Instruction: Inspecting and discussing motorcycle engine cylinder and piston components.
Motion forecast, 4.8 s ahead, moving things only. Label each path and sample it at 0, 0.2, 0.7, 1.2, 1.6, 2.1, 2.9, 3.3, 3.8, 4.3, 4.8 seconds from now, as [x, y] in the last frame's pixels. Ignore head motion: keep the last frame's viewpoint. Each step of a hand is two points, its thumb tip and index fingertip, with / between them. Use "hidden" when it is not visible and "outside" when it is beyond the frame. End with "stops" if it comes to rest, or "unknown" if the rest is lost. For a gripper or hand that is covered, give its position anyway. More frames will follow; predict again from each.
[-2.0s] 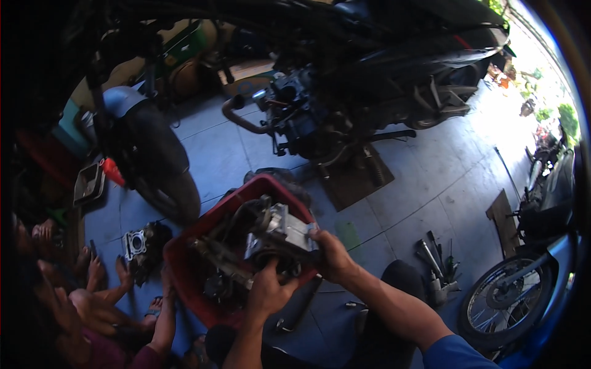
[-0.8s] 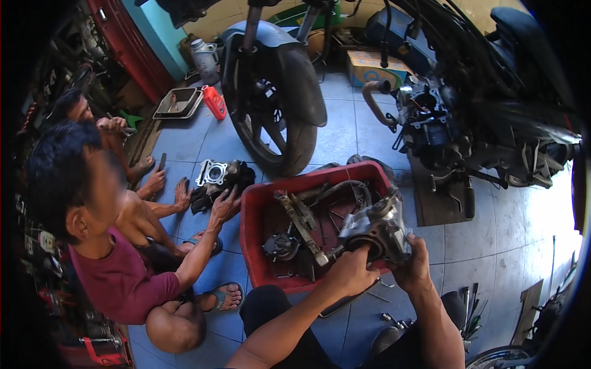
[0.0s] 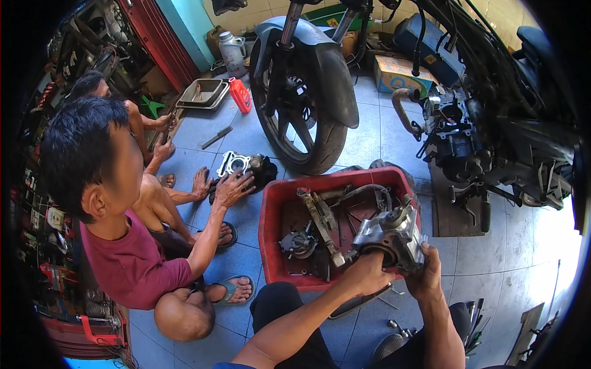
silver engine cylinder block: [391, 240] [392, 239] [391, 236] [412, 225] [420, 222] [434, 224] [394, 232] [398, 230] [399, 228] [416, 241] [438, 241]
left hand: [393, 274]/[390, 254] [397, 277]/[396, 256] [390, 274]/[385, 252] [374, 228]/[368, 245] [369, 228]/[371, 228] [398, 260]/[389, 250] [391, 273]/[389, 251] [396, 275]/[394, 249] [394, 273]/[394, 247] [407, 178]/[403, 153] [434, 122]/[427, 94]
right hand: [427, 242]/[407, 238] [429, 244]/[410, 239] [426, 242]/[409, 237] [441, 237]/[429, 235] [448, 237]/[433, 231] [458, 239]/[442, 228] [428, 244]/[410, 232] [430, 244]/[414, 232] [427, 241]/[413, 234] [444, 254]/[436, 254] [456, 260]/[449, 261]

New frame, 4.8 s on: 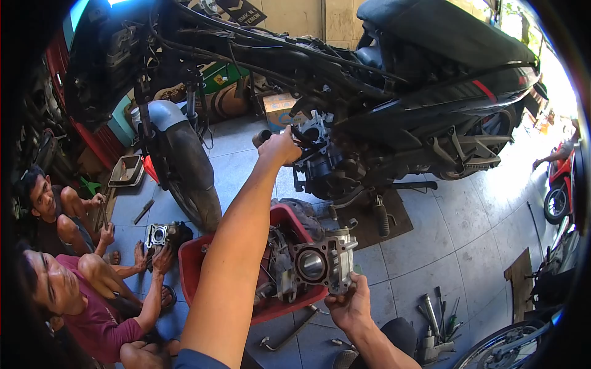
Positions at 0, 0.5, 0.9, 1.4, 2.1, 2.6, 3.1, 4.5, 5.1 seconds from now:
silver engine cylinder block: [323, 262] [327, 265] [339, 282] stops
small metal piston: [289, 132] [287, 136] [296, 132] [299, 131] [306, 123] [313, 118] [315, 115] [313, 114] [319, 117]
left hand: [294, 152]/[286, 127] [299, 165]/[301, 139] [310, 165]/[309, 137] [318, 162]/[315, 135] [320, 156]/[316, 137] [327, 149]/[321, 131] [326, 148]/[321, 122] [318, 117]/[309, 107] [315, 114]/[307, 110]
right hand: [352, 274]/[344, 277] [355, 275]/[346, 279] [370, 287]/[359, 290] [362, 289]/[354, 290] [364, 288]/[356, 289] [361, 288]/[352, 292] [363, 288]/[355, 293] [368, 290]/[354, 290] [371, 290]/[355, 290]

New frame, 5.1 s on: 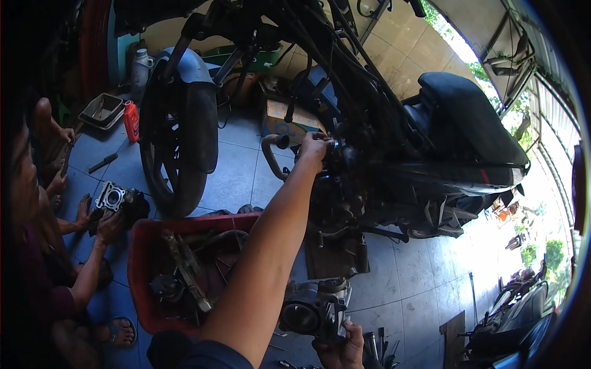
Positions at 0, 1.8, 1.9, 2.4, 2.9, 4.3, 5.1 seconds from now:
silver engine cylinder block: [314, 311] [288, 299] [288, 297] [266, 280] [270, 278] [278, 272] [281, 270]
small metal piston: [333, 145] [305, 150] stops
left hand: [331, 140]/[324, 133] [232, 206]/[230, 193] [230, 218]/[227, 207] [190, 265]/[195, 254] [224, 306]/[230, 289] [271, 316]/[261, 285] [274, 314]/[261, 281]
right hand: [349, 321]/[331, 318] [325, 317]/[313, 317] [324, 311]/[311, 310] [306, 292]/[292, 290] [317, 286]/[294, 277] [320, 282]/[300, 276] [324, 280]/[304, 276]

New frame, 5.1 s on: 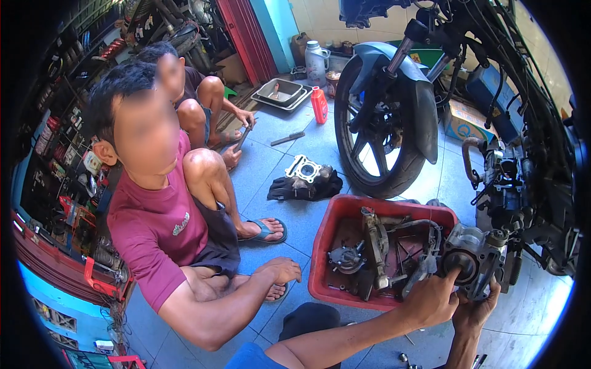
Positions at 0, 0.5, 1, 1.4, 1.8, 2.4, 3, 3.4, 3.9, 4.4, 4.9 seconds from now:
silver engine cylinder block: [471, 259] [469, 260] [471, 261] [470, 260] [471, 260] [474, 261] [478, 261] [487, 254] [486, 264] [482, 263] [476, 266]
left hand: [454, 296]/[455, 265] [453, 299]/[456, 265] [454, 300]/[457, 267] [454, 300]/[457, 267] [453, 300]/[458, 268] [463, 289]/[457, 282] [478, 286]/[475, 269] [513, 361]/[517, 337] [496, 335]/[498, 331] [432, 253]/[436, 259] [431, 247]/[438, 249]
right hand: [496, 276]/[483, 269] [496, 277]/[483, 270] [495, 279]/[484, 272] [494, 277]/[482, 270] [494, 278]/[483, 271] [495, 277]/[483, 272] [497, 278]/[486, 274] [504, 284]/[495, 279] [499, 278]/[490, 276] [499, 278]/[490, 275] [497, 281]/[486, 272]

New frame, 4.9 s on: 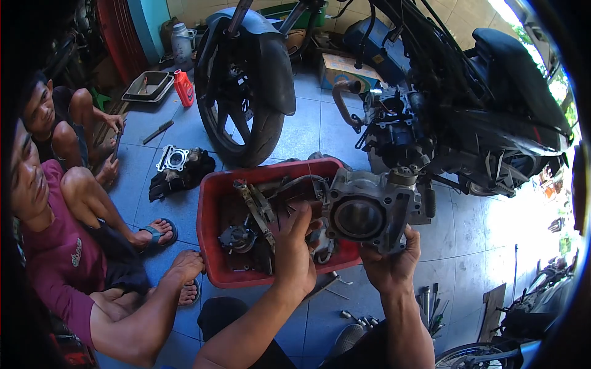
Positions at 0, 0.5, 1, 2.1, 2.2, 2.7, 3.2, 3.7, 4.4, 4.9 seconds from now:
silver engine cylinder block: [371, 212] [382, 208] [368, 210] [364, 211] [364, 211] [363, 211] [357, 211] [354, 214] stops
left hand: [303, 205]/[317, 205] [316, 208]/[328, 205] [310, 213]/[316, 206] [305, 212]/[314, 205] [305, 212]/[312, 203] unknown
right hand: [407, 222]/[389, 215] [410, 224]/[393, 215] [404, 225]/[384, 216] [402, 226]/[381, 218] [402, 226]/[381, 218] [401, 226]/[379, 217] [396, 227]/[375, 219] stops

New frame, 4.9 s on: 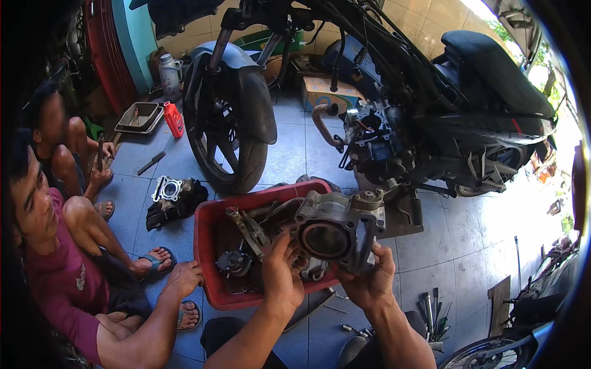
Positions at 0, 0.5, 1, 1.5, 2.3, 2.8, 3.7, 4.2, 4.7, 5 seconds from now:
silver engine cylinder block: [337, 231] [336, 230] [335, 229] [335, 229] [337, 228] [363, 227] [342, 229] [341, 229] [338, 229] [345, 228]

